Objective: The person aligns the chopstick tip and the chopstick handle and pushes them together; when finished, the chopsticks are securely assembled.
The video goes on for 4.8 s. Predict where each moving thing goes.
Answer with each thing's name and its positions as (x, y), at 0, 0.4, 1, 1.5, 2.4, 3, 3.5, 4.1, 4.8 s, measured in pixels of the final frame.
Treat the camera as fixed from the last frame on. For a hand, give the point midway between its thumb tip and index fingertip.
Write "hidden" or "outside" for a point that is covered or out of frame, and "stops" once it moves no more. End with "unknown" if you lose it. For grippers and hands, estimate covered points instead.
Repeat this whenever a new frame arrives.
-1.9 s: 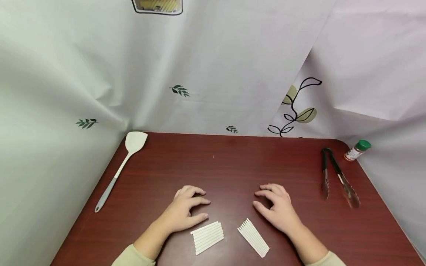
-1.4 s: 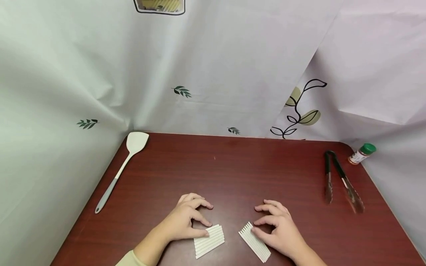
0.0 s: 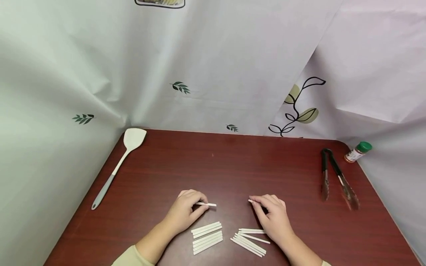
white chopstick handle: (205, 204) (208, 199) (223, 202) (223, 202) (222, 208) (223, 210) (224, 206) (229, 214) (210, 193)
white chopstick tip: (256, 203) (254, 200) (245, 202) (244, 203) (244, 206) (244, 207) (248, 194) (241, 186) (213, 168)
left hand: (205, 208) (210, 202) (224, 206) (224, 207) (226, 211) (225, 214) (226, 209) (228, 219) (210, 201)
right hand: (250, 203) (244, 201) (233, 203) (232, 207) (232, 210) (231, 212) (242, 194) (239, 181) (209, 166)

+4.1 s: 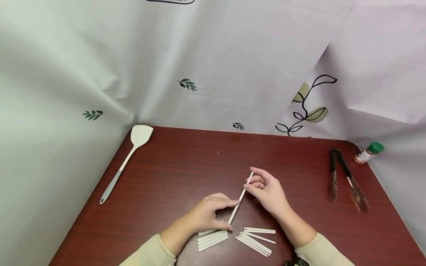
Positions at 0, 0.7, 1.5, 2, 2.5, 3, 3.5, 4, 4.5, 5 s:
white chopstick handle: (234, 212) (215, 190) (204, 185) (198, 180) stops
white chopstick tip: (247, 185) (219, 166) (205, 164) (199, 160) stops
left hand: (234, 218) (216, 199) (203, 192) (197, 186) (197, 185) (196, 181) (204, 187) (215, 213) (216, 211) (215, 206)
right hand: (245, 179) (214, 164) (199, 161) (194, 157) (194, 156) (198, 153) (226, 160) (246, 182) (249, 211) (254, 233)

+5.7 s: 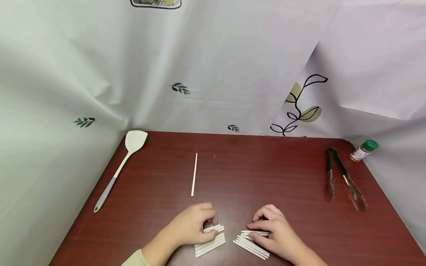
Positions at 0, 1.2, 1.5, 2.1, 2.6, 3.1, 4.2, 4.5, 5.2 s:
white chopstick handle: (210, 228) (211, 232) (212, 228) (219, 220) (225, 226) (227, 231) stops
white chopstick tip: (257, 232) (257, 231) (260, 221) (257, 224) (253, 231) (251, 238) (253, 235) stops
left hand: (211, 233) (211, 240) (215, 234) (224, 227) (228, 232) (229, 236) (229, 234) (230, 234) (232, 238)
right hand: (246, 236) (247, 237) (250, 223) (248, 226) (243, 234) (239, 239) stops

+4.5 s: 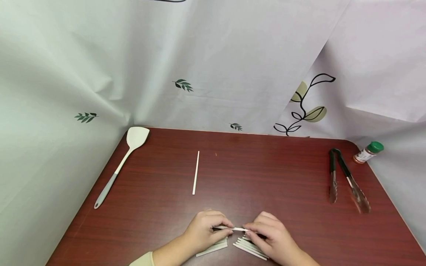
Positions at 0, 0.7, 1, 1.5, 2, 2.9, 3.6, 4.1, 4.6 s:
white chopstick handle: (230, 228) (231, 231) (231, 232) (229, 224) (233, 223) (231, 213) (220, 203) (211, 192) (206, 185)
white chopstick tip: (256, 233) (256, 234) (256, 234) (259, 225) (261, 209) (241, 183) (221, 178) (213, 169) (207, 163)
left hand: (231, 234) (233, 238) (233, 239) (228, 229) (230, 233) (228, 229) (218, 217) (210, 204) (205, 196)
right hand: (242, 235) (242, 238) (241, 239) (254, 227) (263, 205) (240, 178) (217, 178) (209, 169) (203, 162)

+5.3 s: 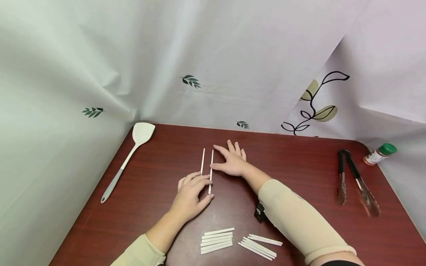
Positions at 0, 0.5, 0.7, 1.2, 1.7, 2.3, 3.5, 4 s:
white chopstick handle: (219, 231) (219, 231) (219, 231) (219, 231) (221, 231) (221, 232) (220, 220) (222, 211)
white chopstick tip: (266, 239) (266, 239) (266, 239) (266, 239) (266, 239) (262, 237) (259, 232) (265, 217)
left hand: (210, 191) (210, 193) (215, 204) (223, 230) (224, 235) (224, 239) (223, 223) (223, 213)
right hand: (210, 156) (225, 161) (235, 167) (254, 192) (249, 228) (246, 243) (247, 233) (253, 217)

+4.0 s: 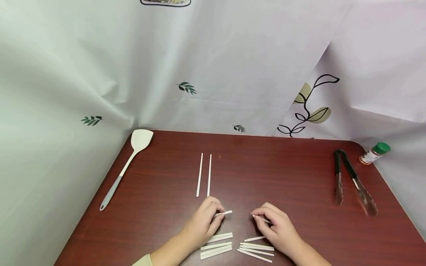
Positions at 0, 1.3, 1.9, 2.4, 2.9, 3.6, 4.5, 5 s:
white chopstick handle: (220, 214) (229, 225) (230, 227) (231, 229) (228, 220) (232, 215) (228, 208) (224, 199)
white chopstick tip: (262, 219) (254, 227) (256, 229) (256, 232) (256, 216) (250, 189) (230, 182) (225, 175)
left hand: (222, 217) (230, 230) (233, 232) (233, 236) (230, 225) (232, 225) (228, 219) (224, 210)
right hand: (252, 220) (242, 231) (242, 234) (242, 236) (250, 222) (251, 188) (226, 183) (221, 176)

